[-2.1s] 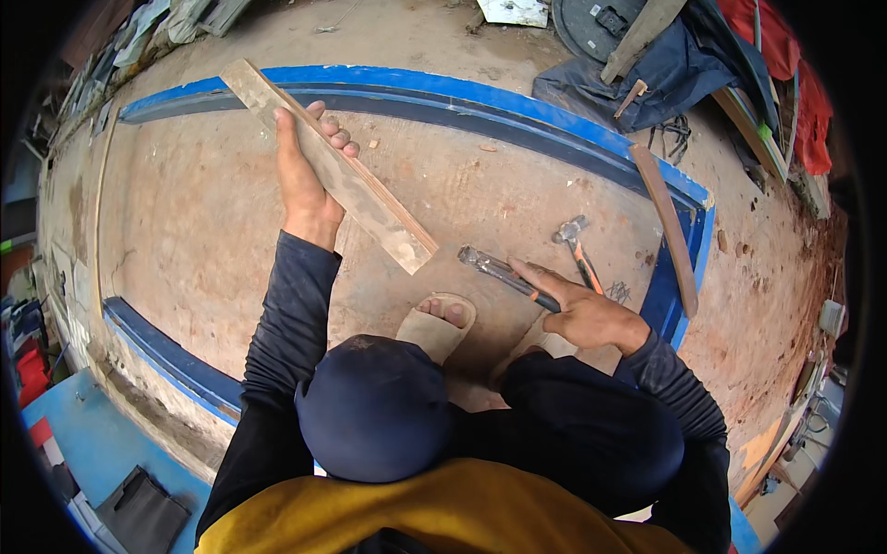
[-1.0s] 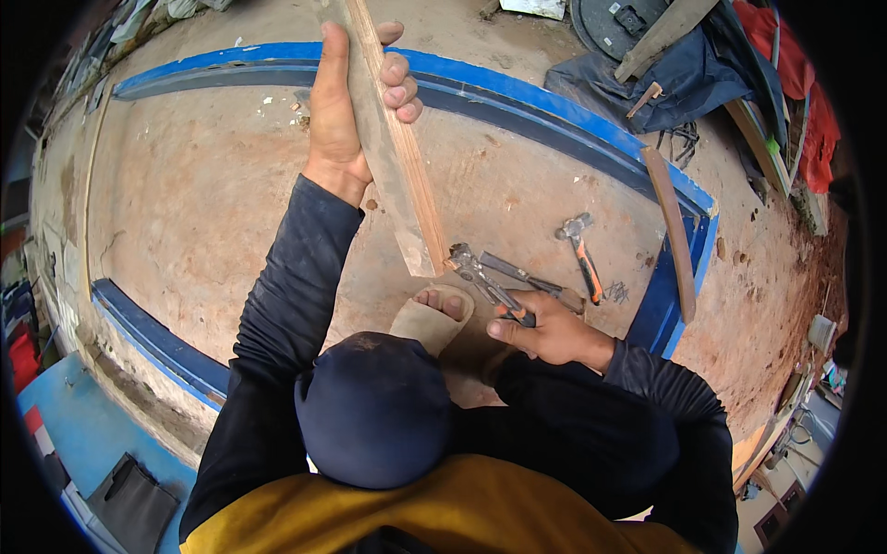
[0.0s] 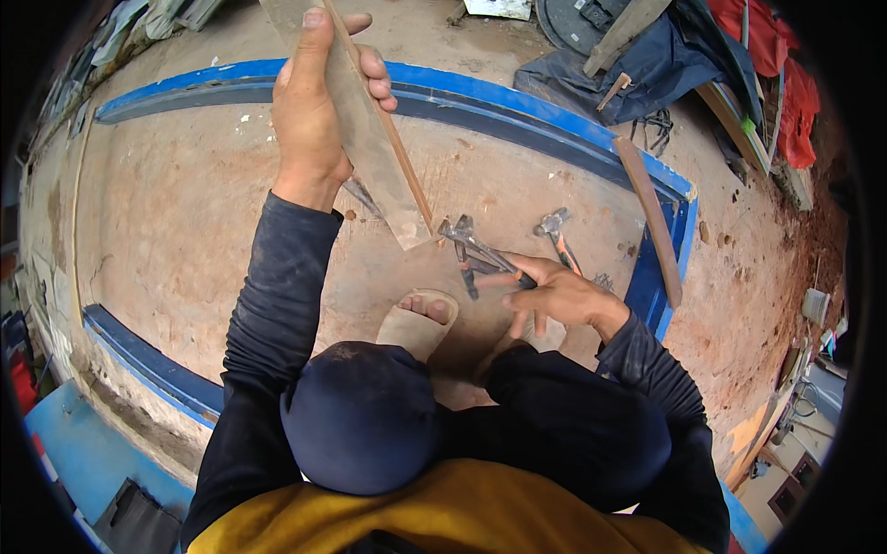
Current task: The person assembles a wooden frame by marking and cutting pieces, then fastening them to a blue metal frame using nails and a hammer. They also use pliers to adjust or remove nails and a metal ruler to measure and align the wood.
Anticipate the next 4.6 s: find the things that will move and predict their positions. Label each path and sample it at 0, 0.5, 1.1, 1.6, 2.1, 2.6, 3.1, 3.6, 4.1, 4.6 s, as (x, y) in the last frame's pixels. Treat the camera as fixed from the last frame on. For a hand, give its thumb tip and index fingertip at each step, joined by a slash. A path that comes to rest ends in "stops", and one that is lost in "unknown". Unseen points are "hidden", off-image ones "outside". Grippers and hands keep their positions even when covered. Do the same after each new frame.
short wooden slat, brown on one face: (360, 118) (465, 156) (347, 116) (330, 89) (393, 116) (348, 136) (358, 131) (403, 232) (321, 256) (313, 181)
pincer pliers with orange and black handles: (488, 255) (514, 215) (527, 238) (494, 249) (483, 275) (489, 303) (507, 241) (499, 232) (511, 239) (518, 240)
machete: (363, 197) (363, 197) (363, 197) (363, 197) (363, 197) (363, 197) (363, 197) (363, 197) (363, 197) (334, 148)
left hand: (313, 19)/(364, 25) (476, 162)/(489, 185) (297, 40)/(342, 36) (278, 20)/(335, 15) (386, 28)/(438, 54) (282, 48)/(347, 43) (299, 69)/(335, 68) (413, 238)/(420, 192) (335, 258)/(325, 261) (309, 200)/(298, 178)
right hand: (519, 306)/(479, 247) (520, 271)/(502, 212) (536, 294)/(504, 224) (526, 297)/(490, 217) (525, 308)/(490, 242) (477, 323)/(492, 330) (481, 257)/(480, 271) (484, 266)/(492, 256) (512, 227)/(520, 207) (353, 218)/(367, 185)

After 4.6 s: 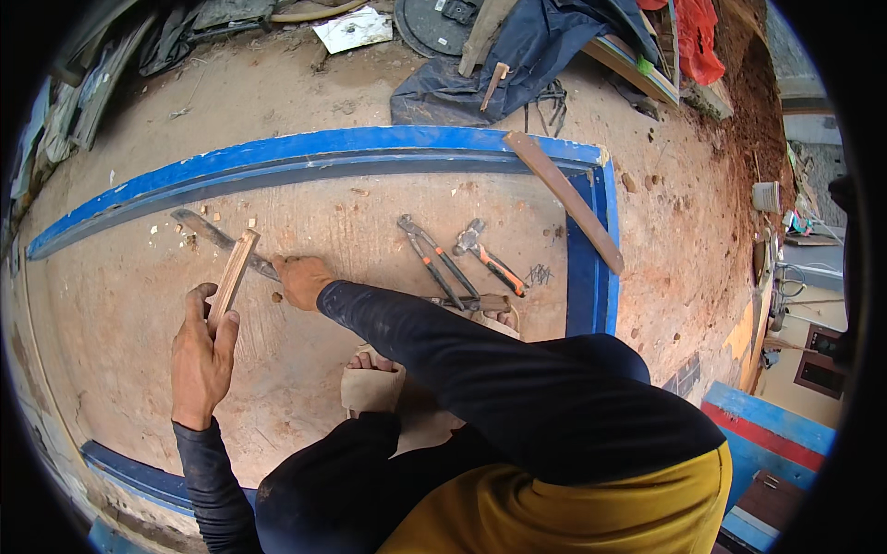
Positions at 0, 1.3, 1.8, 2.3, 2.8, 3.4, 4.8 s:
short wooden slat, brown on one face: (226, 291) (367, 176) (362, 182) (358, 188) (354, 189) (356, 188) (349, 171)
machete: (236, 247) (630, 150) (633, 149) (630, 154) (637, 146) (623, 147) (612, 171)
left hand: (229, 311)/(212, 291) (513, 170)/(503, 154) stops
right hand: (281, 297)/(283, 260) (565, 233)/(571, 238) (567, 227)/(573, 233) (563, 230)/(568, 235) (570, 230)/(572, 235) (565, 231)/(572, 240) (569, 237)/(574, 249)

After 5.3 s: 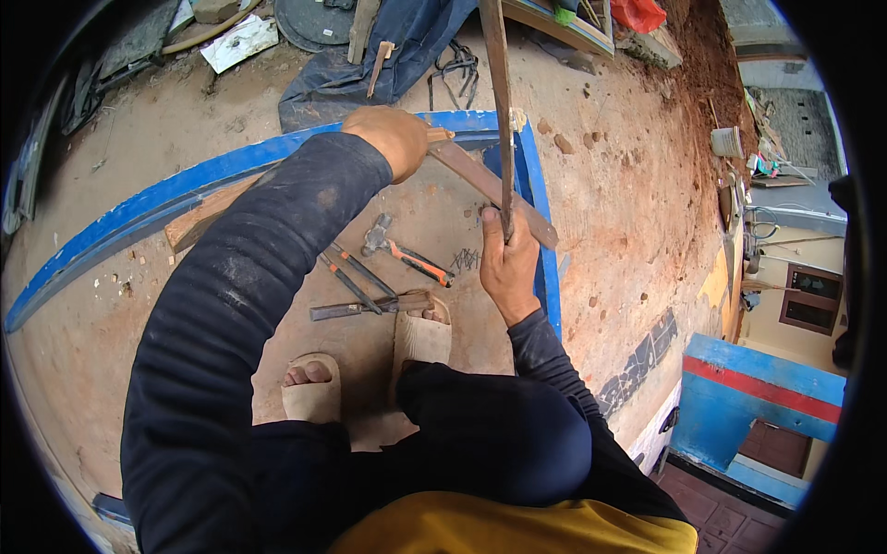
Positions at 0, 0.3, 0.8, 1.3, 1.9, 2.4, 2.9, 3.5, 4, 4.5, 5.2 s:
short wooden slat, brown on one face: (229, 199) (227, 202) (246, 203) (249, 206) (246, 208) (369, 163) (335, 130) (578, 315) (543, 439) (528, 430) (518, 438)
machete: (502, 108) (493, 107) (461, 131) (466, 139) (465, 119) (498, 89) (561, 180) (524, 169) stops
left hand: (393, 155)/(396, 143) (386, 153)/(395, 147) (402, 151)/(401, 141) (400, 153)/(399, 142) (397, 152)/(398, 143) (374, 177)/(349, 155) (352, 131)/(340, 137) (616, 271)/(605, 277) (578, 395)/(570, 388) (542, 380)/(552, 376) (544, 371)/(555, 367)
right hand: (488, 215)/(490, 223) (479, 214)/(489, 227) (476, 219)/(484, 232) (484, 217)/(489, 237) (477, 218)/(478, 234) (540, 147)/(550, 167) (563, 214)/(570, 224) (544, 361)/(525, 347) (479, 481)/(506, 475) (477, 471)/(505, 470) (465, 485)/(474, 489)

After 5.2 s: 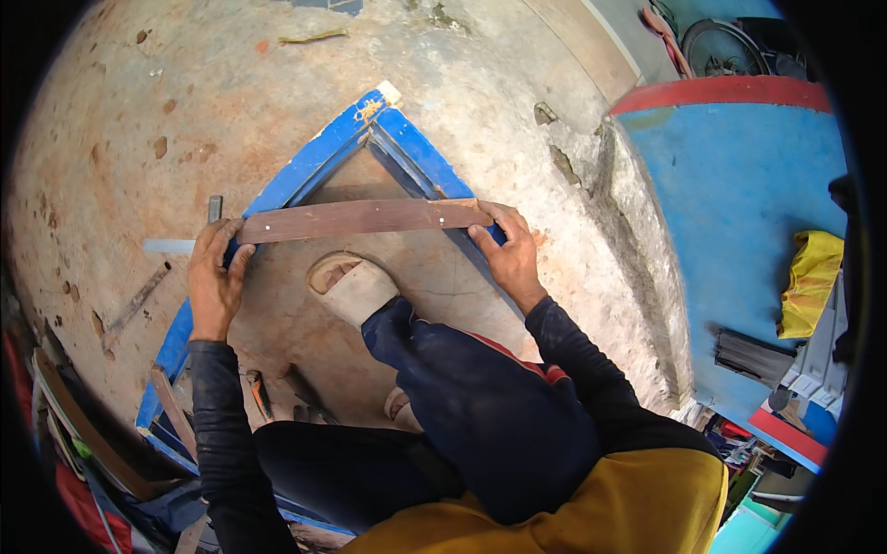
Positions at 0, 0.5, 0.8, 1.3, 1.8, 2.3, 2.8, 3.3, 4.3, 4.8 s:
ball-peen hammer with orange and black handle: (259, 395) (259, 395) (259, 395) (259, 395) (259, 395) (259, 395) (259, 395) (270, 407) (270, 304) (512, 176)
small bunch of nails: hidden hidden hidden hidden hidden hidden (237, 362) (233, 388) (255, 380) (361, 310)
left hand: (249, 247)/(237, 221) (257, 248)/(241, 227) (253, 249)/(240, 227) (242, 252)/(230, 228) (213, 286)/(195, 265) (231, 374)/(222, 363) (237, 363)/(232, 358) (234, 389)/(239, 383) (259, 396)/(265, 380) (363, 303)/(368, 299)
right hand: (474, 233)/(483, 205) (485, 229)/(487, 204) (482, 230)/(484, 204) (471, 225)/(485, 201) (502, 207)/(513, 180) (268, 349)/(257, 338) (254, 335)/(252, 322) (275, 391)/(268, 391) (291, 383)/(292, 364) (466, 247)/(458, 252)

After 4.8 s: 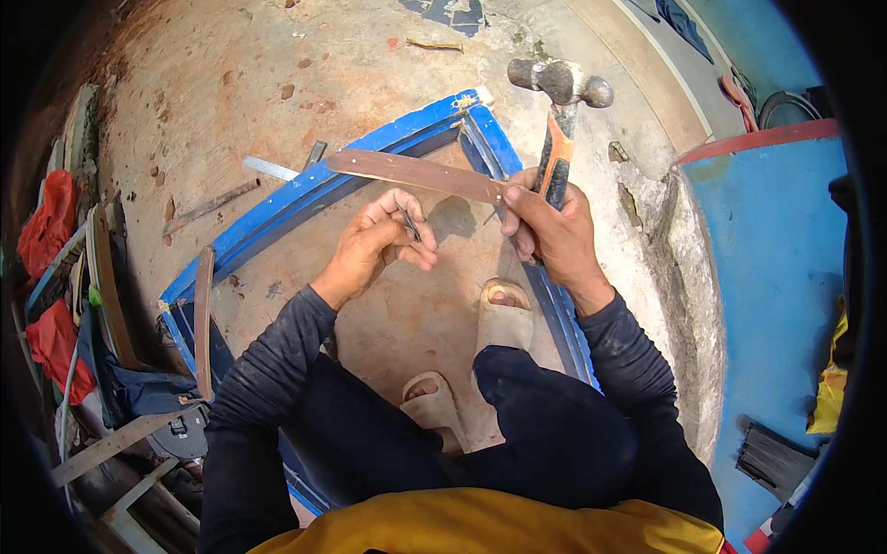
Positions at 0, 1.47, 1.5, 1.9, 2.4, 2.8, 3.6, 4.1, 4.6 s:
short wooden slat, brown on one face: (420, 173) (420, 173) (420, 173) (420, 173) (420, 173) (420, 173) (433, 183) stops
ball-peen hammer with orange and black handle: (557, 145) (609, 241) (608, 240) (613, 248) (605, 235) (585, 234) (591, 234) (546, 194) (546, 196)
small bunch of nails: (410, 226) (465, 240) (464, 241) (478, 229) (493, 276) (535, 263) (528, 209) stops
left hand: (414, 218)/(419, 220) (474, 241)/(468, 232) (476, 243)/(471, 233) (483, 237)/(472, 228) (490, 274)/(501, 266) (537, 273)/(534, 264) (531, 207)/(533, 208) (534, 210)/(536, 209) (530, 205)/(528, 207)
right hand: (510, 189)/(504, 198) (574, 257)/(569, 262) (574, 255)/(569, 261) (575, 268)/(572, 271) (568, 256)/(564, 259) (552, 254)/(550, 261) (561, 257)/(560, 250) (533, 223)/(540, 210) (533, 230)/(540, 213)

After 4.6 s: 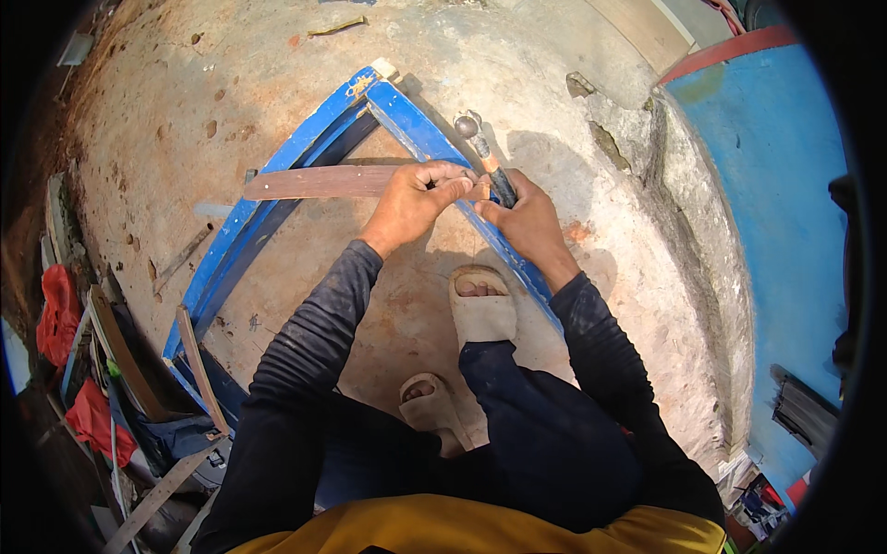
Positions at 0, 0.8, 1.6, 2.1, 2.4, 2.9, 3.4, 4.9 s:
ball-peen hammer with orange and black handle: (489, 163) (529, 229) (538, 226) (545, 215) (537, 227) (525, 211) (558, 214) (515, 192)
left hand: (467, 183)/(470, 183) (473, 199)/(475, 189) (480, 201)/(476, 188) (422, 205)/(414, 159) (422, 204)/(410, 167) (423, 206)/(415, 168) (424, 205)/(417, 165) (480, 221)/(451, 174)
right hand: (483, 208)/(491, 184) (520, 264)/(524, 240) (532, 254)/(538, 245) (534, 243)/(536, 239) (527, 252)/(535, 235) (523, 245)/(538, 240) (537, 250)/(553, 242) (473, 226)/(478, 200)

